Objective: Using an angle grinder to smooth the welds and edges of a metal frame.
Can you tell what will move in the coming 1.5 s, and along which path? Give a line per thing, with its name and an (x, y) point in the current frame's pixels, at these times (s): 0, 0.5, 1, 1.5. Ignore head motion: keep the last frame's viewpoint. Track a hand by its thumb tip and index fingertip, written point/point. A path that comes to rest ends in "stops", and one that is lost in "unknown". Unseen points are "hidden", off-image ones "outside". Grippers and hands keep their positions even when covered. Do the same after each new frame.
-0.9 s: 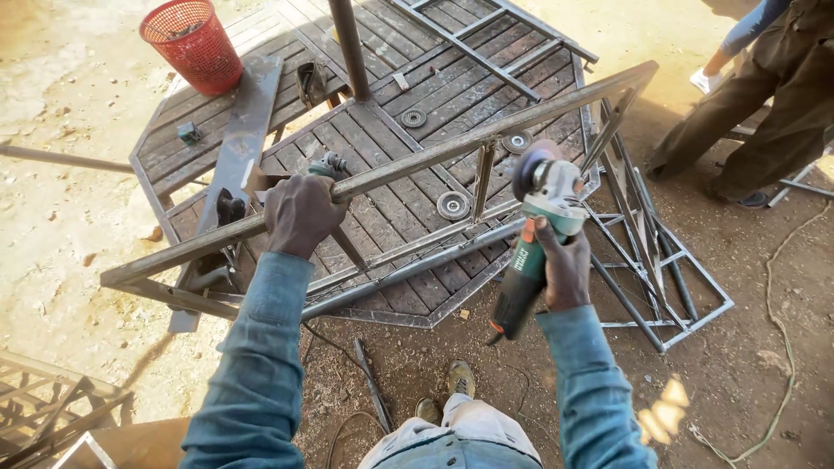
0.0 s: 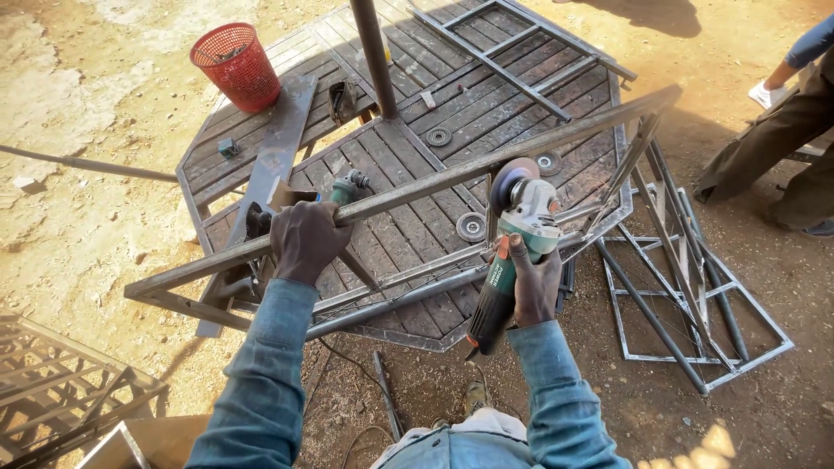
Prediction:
green angle grinder with sanding disc: (515, 251) (505, 257) (495, 263) (525, 242)
right hand: (515, 229)/(520, 231) (497, 243)/(508, 238) (478, 252)/(496, 244) (507, 227)/(531, 223)

